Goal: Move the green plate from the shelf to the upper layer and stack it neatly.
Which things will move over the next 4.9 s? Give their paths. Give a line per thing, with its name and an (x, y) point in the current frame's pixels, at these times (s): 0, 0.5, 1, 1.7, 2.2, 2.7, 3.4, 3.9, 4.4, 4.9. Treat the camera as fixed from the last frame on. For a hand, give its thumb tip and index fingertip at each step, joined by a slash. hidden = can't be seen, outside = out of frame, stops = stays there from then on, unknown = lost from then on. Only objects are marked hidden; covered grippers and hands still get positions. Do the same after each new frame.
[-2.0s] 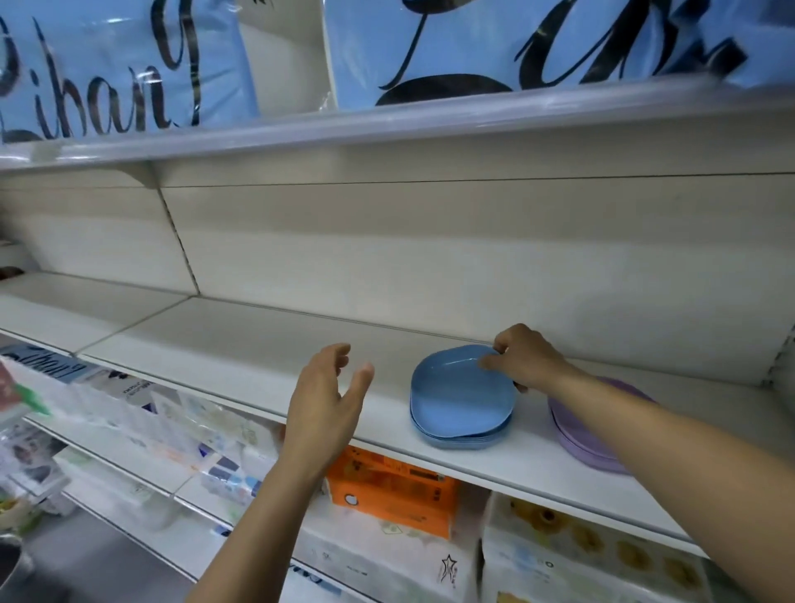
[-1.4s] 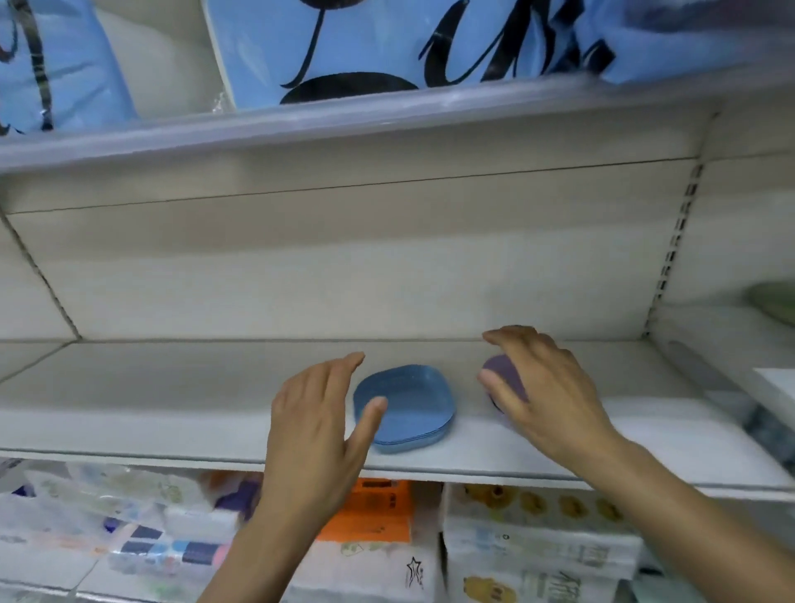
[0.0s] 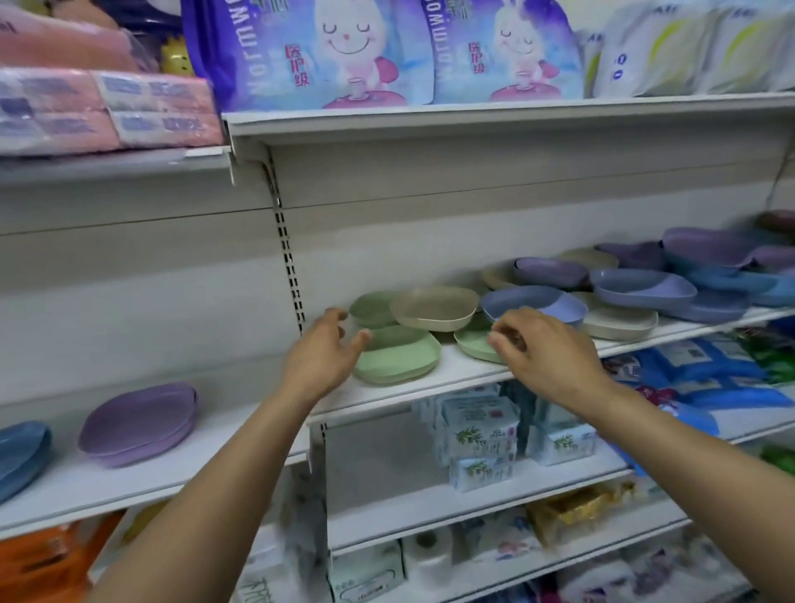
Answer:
green plate: (395, 354) (395, 354) (332, 331) (278, 310) (260, 308) (225, 352) outside outside outside outside
green plate: (375, 308) (375, 308) (375, 308) (386, 306) (385, 303) (339, 277) (149, 342) (59, 346) outside outside
beige plate: (434, 307) (427, 304) (417, 307) (374, 358) stops
left hand: (368, 326)/(344, 310) (370, 329)/(341, 325) (288, 326)/(294, 329) (238, 313)/(245, 312) (227, 304)/(233, 311) (180, 342)/(187, 348) outside outside outside outside
right hand: (492, 331)/(495, 334) (447, 300)/(450, 305) (434, 326)/(438, 334) (417, 302)/(424, 305) (415, 304)/(418, 310) (381, 287)/(375, 291) (186, 346)/(179, 353) (83, 362)/(75, 364) (0, 389)/outside outside

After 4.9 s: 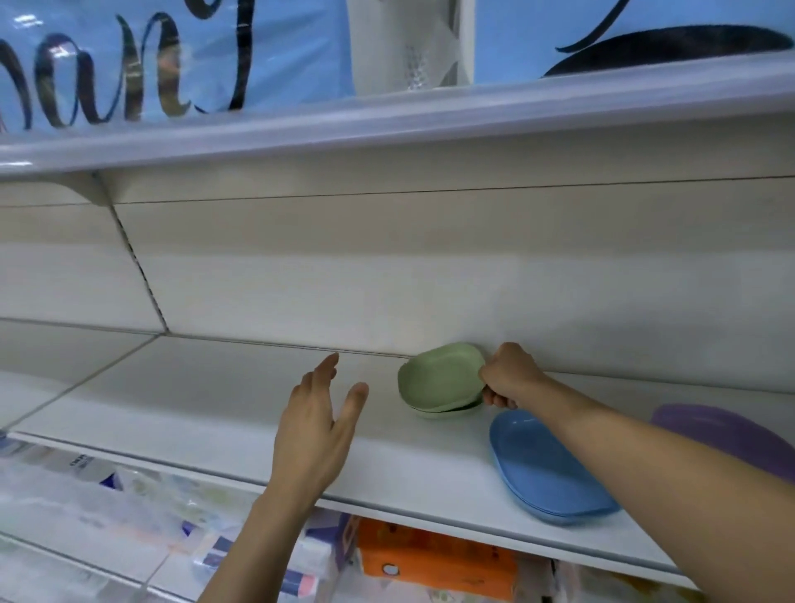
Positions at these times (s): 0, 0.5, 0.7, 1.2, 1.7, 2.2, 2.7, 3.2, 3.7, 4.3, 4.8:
green plate: outside outside outside outside outside outside outside outside outside outside (472, 378)
periwinkle blue plate: outside outside outside outside outside outside outside outside outside outside (777, 379)
left hand: (361, 385)/(337, 353) (477, 378)/(435, 326) (689, 436)/(606, 349) unknown
right hand: (496, 380)/(489, 386) (595, 363)/(593, 337) outside unknown

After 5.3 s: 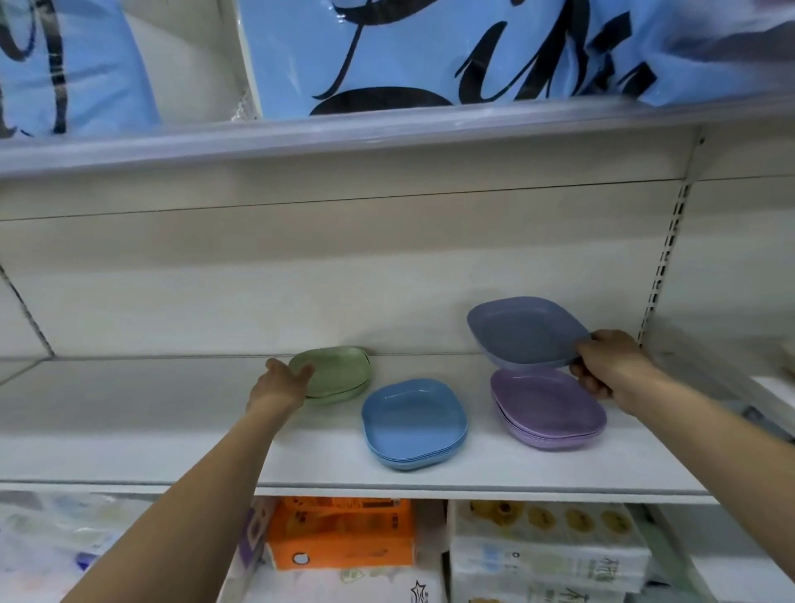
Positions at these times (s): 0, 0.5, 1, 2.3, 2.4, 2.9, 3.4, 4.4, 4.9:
stack of purple plates: (548, 407) (548, 407) (543, 407) (539, 426) stops
periwinkle blue plate: (528, 332) (557, 322) (611, 343) (599, 384) stops
left hand: (306, 365)/(278, 377) (420, 339)/(409, 333) (537, 435)/(539, 427) outside outside outside outside outside outside
right hand: (586, 355)/(574, 351) (611, 339)/(600, 346) (667, 365)/(656, 371) outside outside outside outside outside outside

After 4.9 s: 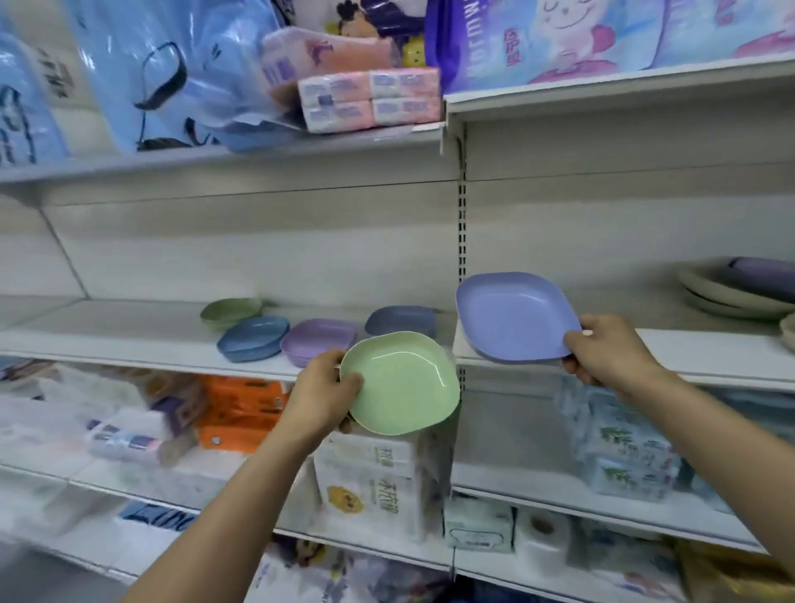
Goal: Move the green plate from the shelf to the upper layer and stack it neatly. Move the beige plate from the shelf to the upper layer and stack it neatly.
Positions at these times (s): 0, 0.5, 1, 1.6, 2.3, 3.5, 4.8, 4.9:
green plate: (399, 383) (293, 362) (300, 327) (268, 312) (219, 305) (233, 307) stops
periwinkle blue plate: (518, 317) (397, 314) (399, 309) (397, 320) stops
beige plate: (789, 329) hidden hidden hidden hidden hidden outside outside
left hand: (354, 375)/(359, 361) (249, 357)/(254, 346) (262, 322)/(265, 314) (235, 308)/(237, 299) (188, 306)/(194, 304) (384, 342)/(402, 313) (503, 296)/(480, 277) (499, 304)/(469, 292)
right hand: (577, 343)/(564, 350) (434, 322)/(423, 324) (431, 314)/(422, 315) (329, 284)/(342, 280) (266, 289)/(277, 286) (451, 356)/(487, 338) outside outside

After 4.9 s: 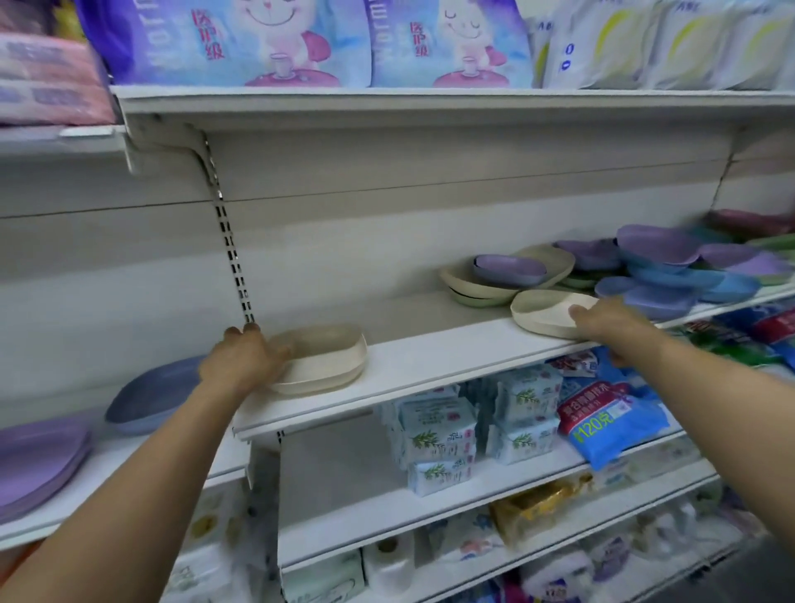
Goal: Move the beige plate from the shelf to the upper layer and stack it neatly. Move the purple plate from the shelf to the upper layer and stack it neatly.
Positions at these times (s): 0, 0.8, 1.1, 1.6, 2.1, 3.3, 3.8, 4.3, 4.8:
beige plate: (311, 358) (331, 366) (280, 406) (141, 466) outside outside outside outside hidden
beige plate: (555, 313) (484, 315) (421, 340) (221, 384) outside outside outside outside hidden
left hand: (288, 343)/(251, 334) (278, 384)/(282, 376) (207, 434)/(214, 425) (6, 506)/(27, 490) outside outside outside outside (368, 410)/(336, 360)
right hand: (574, 308)/(601, 309) (534, 335)/(526, 337) (478, 353)/(464, 353) (305, 391)/(285, 396) outside outside outside outside/(41, 416) (451, 401)/(466, 353)

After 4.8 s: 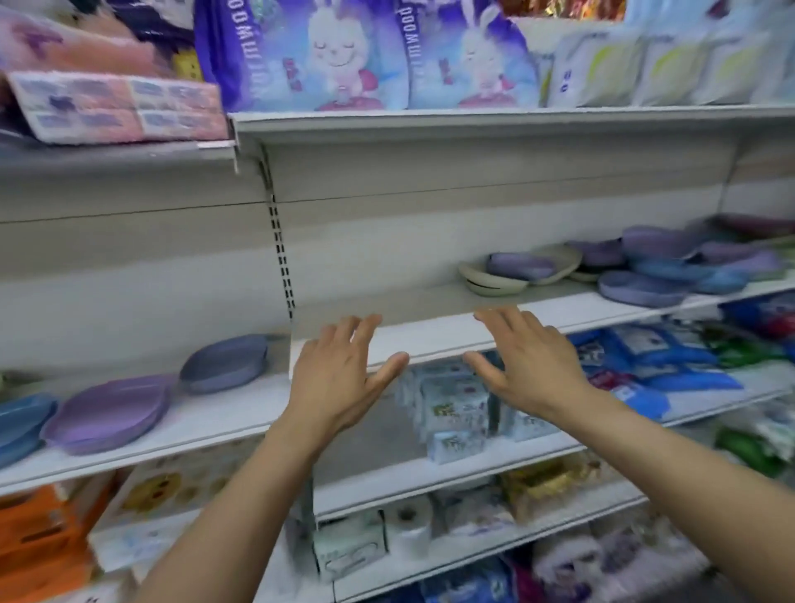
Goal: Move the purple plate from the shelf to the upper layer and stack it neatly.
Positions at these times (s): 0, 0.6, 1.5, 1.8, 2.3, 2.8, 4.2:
small purple plate: (519, 264) (519, 264) (519, 264) (517, 265) (520, 266) (519, 252) (493, 312)
purple plate: (658, 241) (658, 241) (665, 238) (669, 237) (670, 234) (661, 232) (583, 257)
small blue plate: hidden hidden (531, 276) (531, 276) (531, 276) (536, 265) (532, 324)
left hand: (404, 353)/(376, 323) (514, 269)/(495, 252) (507, 259)/(494, 256) (503, 271)/(488, 266) (495, 256)/(490, 257) (495, 251)/(486, 254) (470, 313)/(460, 311)
right hand: (468, 352)/(481, 319) (595, 272)/(601, 261) (700, 232)/(704, 228) (678, 248)/(700, 255) (706, 233)/(708, 235) (695, 221)/(695, 226) (602, 264)/(602, 269)

